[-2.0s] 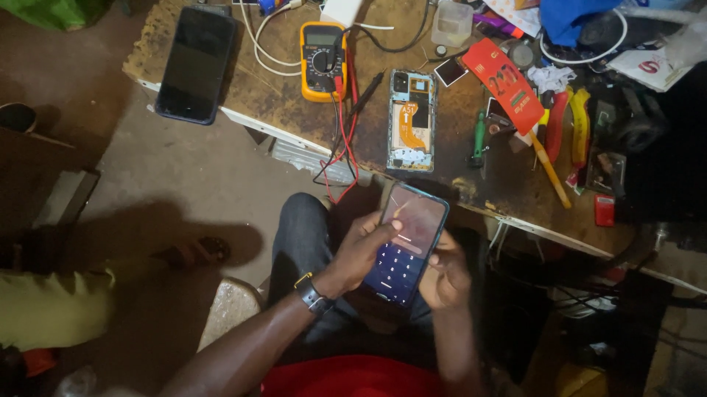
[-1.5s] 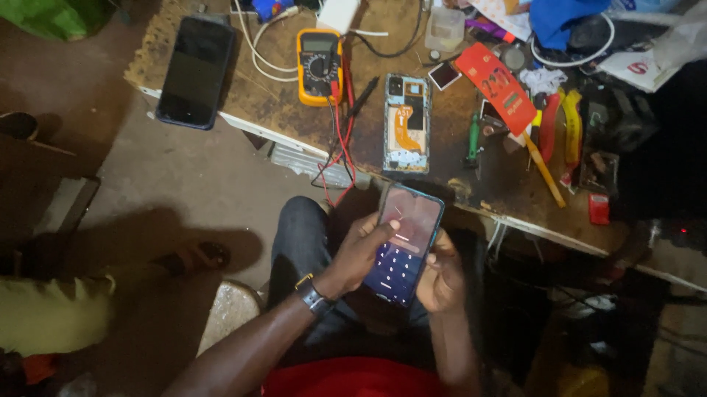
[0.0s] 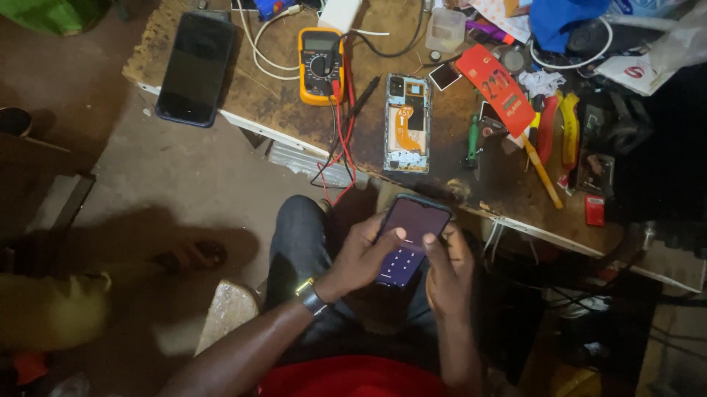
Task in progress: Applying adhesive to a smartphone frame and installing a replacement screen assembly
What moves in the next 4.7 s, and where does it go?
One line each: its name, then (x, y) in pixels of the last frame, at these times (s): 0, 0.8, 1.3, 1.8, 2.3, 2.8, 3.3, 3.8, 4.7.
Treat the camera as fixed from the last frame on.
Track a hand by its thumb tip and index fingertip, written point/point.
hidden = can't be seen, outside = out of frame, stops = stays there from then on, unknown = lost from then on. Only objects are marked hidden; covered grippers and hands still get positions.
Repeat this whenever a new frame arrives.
blue-edged smartphone with keypad screen: (408, 241) (426, 254) (427, 257) (413, 251) (406, 252) (405, 249) (398, 243) (386, 222) (389, 228)
flat white box with red S logo: (637, 73) (637, 73) (637, 73) (637, 73) (637, 73) (637, 73) (637, 73) (637, 73) (640, 103)
left hand: (406, 229)/(411, 236) (396, 237)/(419, 231) (410, 263)/(420, 237) (410, 238)/(413, 244) (412, 231)/(412, 242) (406, 226)/(411, 232) (392, 221)/(401, 213) (374, 202)/(382, 188) (378, 203)/(388, 193)
right hand: (422, 236)/(421, 222) (451, 231)/(446, 225) (449, 233)/(440, 227) (431, 237)/(433, 233) (421, 242)/(420, 235) (429, 243)/(423, 228) (433, 244)/(425, 228) (562, 136)/(564, 155) (665, 133)/(673, 122)

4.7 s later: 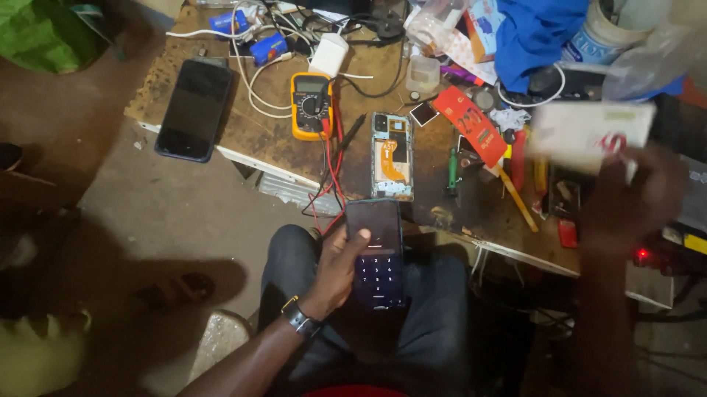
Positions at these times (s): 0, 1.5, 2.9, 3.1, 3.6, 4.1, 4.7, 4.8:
blue-edged smartphone with keypad screen: (377, 254) hidden (404, 235) (405, 233) hidden hidden hidden hidden
flat white box with red S logo: (592, 137) (388, 272) (394, 274) (395, 273) (395, 274) (413, 270) (482, 242) (494, 234)
left hand: (366, 231)/(375, 220) (357, 230)/(383, 231) (390, 268)/(401, 252) (392, 265)/(401, 249) (393, 261)/(403, 251) (405, 274)/(409, 262) (400, 270)/(400, 261) (400, 268)/(401, 263)
right hand: (616, 162)/(621, 152) (402, 233)/(411, 220) (412, 268)/(413, 252) (413, 265)/(411, 253) (412, 261)/(410, 254) (435, 259)/(430, 249) (486, 232)/(490, 233) (502, 223)/(501, 222)

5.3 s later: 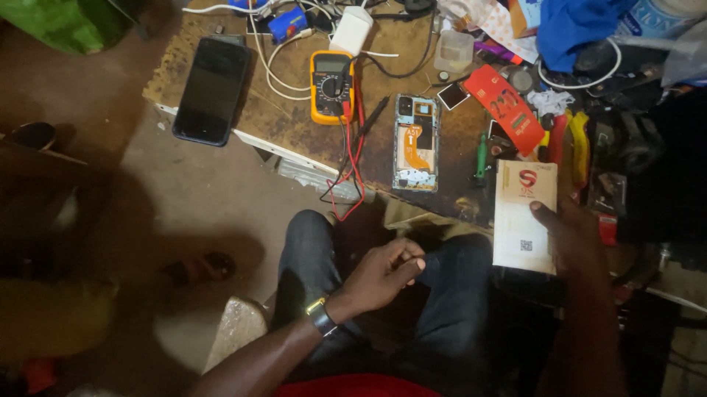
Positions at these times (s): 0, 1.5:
right hand: (533, 206)/(531, 198) (455, 291)/(446, 274)

